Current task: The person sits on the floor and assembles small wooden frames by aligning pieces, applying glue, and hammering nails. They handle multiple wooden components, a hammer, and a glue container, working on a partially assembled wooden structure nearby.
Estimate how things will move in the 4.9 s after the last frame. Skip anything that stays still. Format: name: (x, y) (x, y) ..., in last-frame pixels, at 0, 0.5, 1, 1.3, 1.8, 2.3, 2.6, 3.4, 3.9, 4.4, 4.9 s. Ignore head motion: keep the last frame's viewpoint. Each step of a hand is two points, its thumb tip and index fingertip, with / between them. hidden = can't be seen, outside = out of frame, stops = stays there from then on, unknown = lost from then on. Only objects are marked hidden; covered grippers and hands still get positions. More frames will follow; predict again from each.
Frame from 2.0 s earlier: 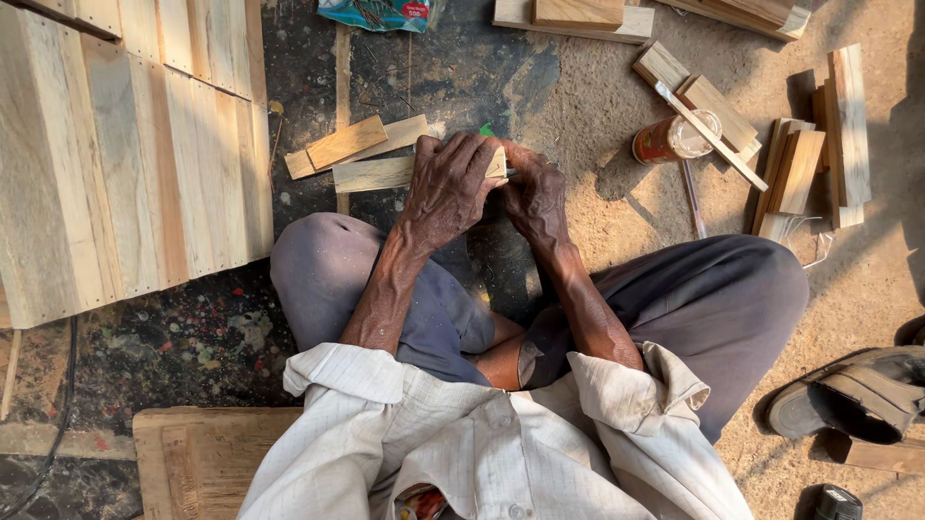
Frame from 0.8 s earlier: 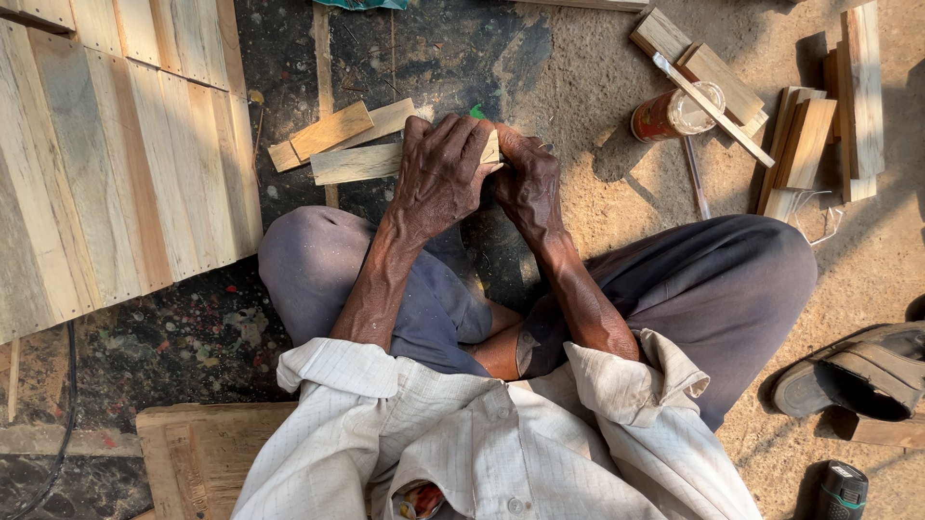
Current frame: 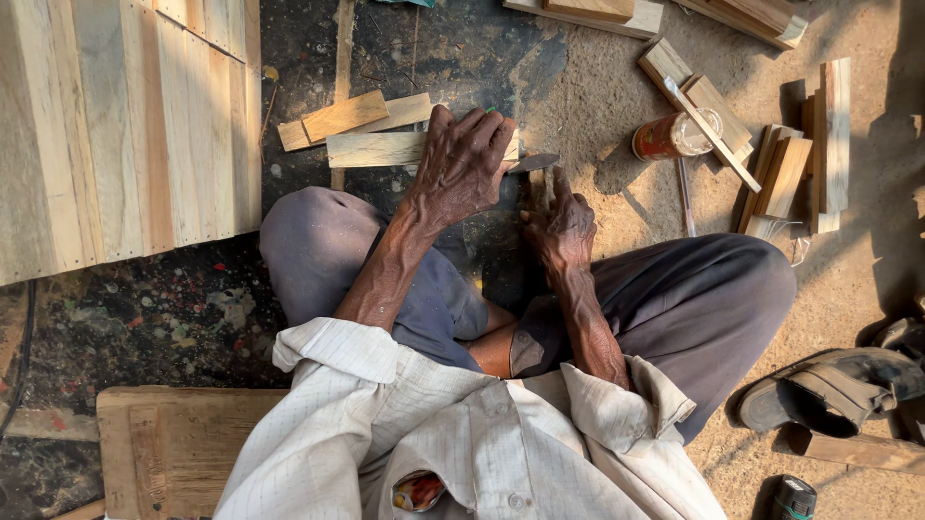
pale wooden slat: (416, 149) (427, 143) (428, 144) (428, 143) (428, 145) (427, 146) (427, 142) (426, 144) (426, 143) (444, 158) (431, 99)
wooden-handled hammer: (539, 194) (580, 170) (569, 186) (572, 187) (536, 178) (535, 179) (534, 178) (550, 183) (549, 180) (529, 243) (500, 227)
left hand: (503, 162)/(503, 134) (504, 149)/(513, 130) (503, 153)/(512, 131) (502, 150)/(512, 129) (502, 156)/(511, 127) (511, 156)/(512, 122) (509, 157)/(512, 129) (507, 151)/(510, 130) (502, 149)/(509, 123) (519, 184)/(536, 159) (441, 110)/(394, 72)
right hand: (523, 213)/(556, 172) (580, 194)/(618, 151) (580, 192)/(597, 164) (579, 193)/(594, 166) (566, 197)/(578, 166) (572, 199)/(583, 166) (573, 200)/(580, 169) (568, 196)/(580, 172) (567, 198)/(589, 153) (536, 201)/(564, 143) (490, 177)/(500, 144)

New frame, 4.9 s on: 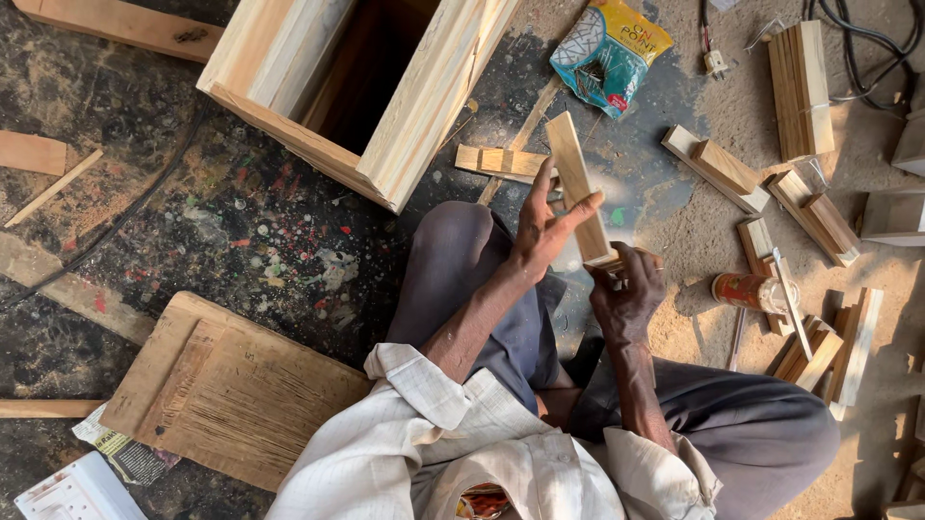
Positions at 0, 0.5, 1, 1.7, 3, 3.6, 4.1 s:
pale wooden slat: (578, 188) (535, 116) (601, 170) (613, 212) (558, 212) (542, 210) (540, 212)
short orange-brown wooden block: (512, 162) (569, 184) (632, 207) (625, 251) (612, 248) hidden hidden
left hand: (598, 201)/(558, 156) (545, 155)/(521, 117) (583, 202)/(583, 152) (599, 231)/(616, 194) (533, 222)/(570, 196) (603, 257)/(619, 229) (600, 260)/(615, 231)
right hand: (589, 265)/(613, 244) (539, 202)/(536, 172) (610, 240)/(627, 209) (601, 246)/(614, 225) (581, 248)/(586, 227) (586, 241)/(597, 238) (581, 246)/(598, 231)

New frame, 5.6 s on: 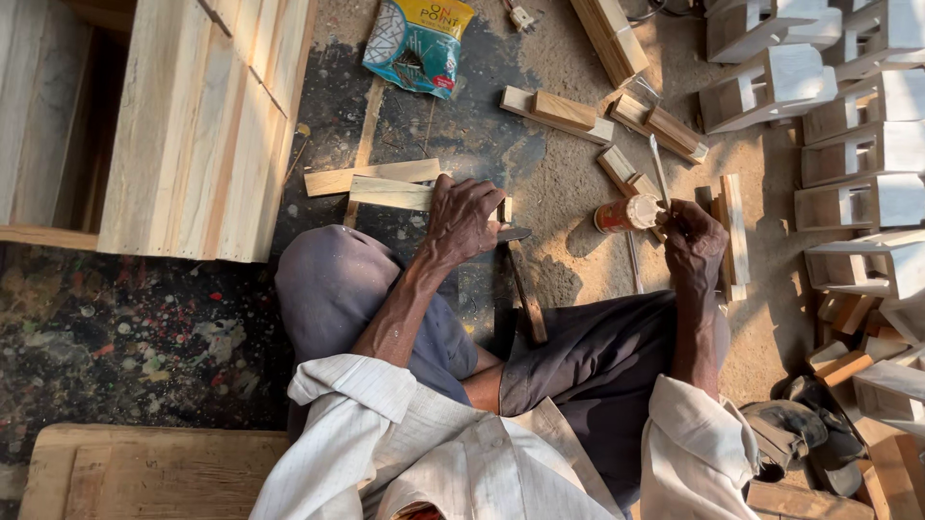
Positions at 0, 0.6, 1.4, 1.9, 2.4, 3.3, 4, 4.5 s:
thin glue applicator stick: (662, 176) (541, 224) (546, 223) (545, 225) (542, 214) (542, 216) (651, 197) (649, 198)
right hand: (663, 217)/(657, 209) (573, 248)/(563, 230) (586, 248)/(573, 229) (575, 241)/(567, 228) (569, 231)/(566, 222) (571, 232)/(568, 226) (660, 233)/(665, 218) (655, 233)/(677, 212)

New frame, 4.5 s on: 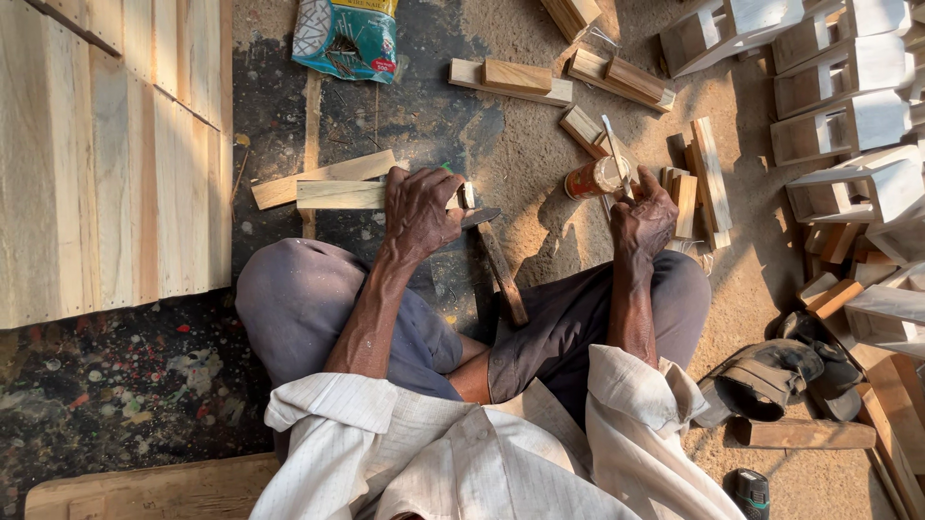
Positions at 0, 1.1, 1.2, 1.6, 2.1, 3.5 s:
pale wooden slat: (379, 195) (359, 204) stops
thin glue applicator stick: (617, 156) (622, 177) stops
left hand: (466, 212)/(459, 190) (448, 218)/(442, 179) (450, 218)/(444, 180) (446, 220)/(443, 184) stops
right hand: (630, 190)/(649, 165) (449, 212)/(437, 181) (450, 213)/(437, 180) (452, 218)/(437, 184) (447, 219)/(435, 183) (440, 220)/(434, 184)

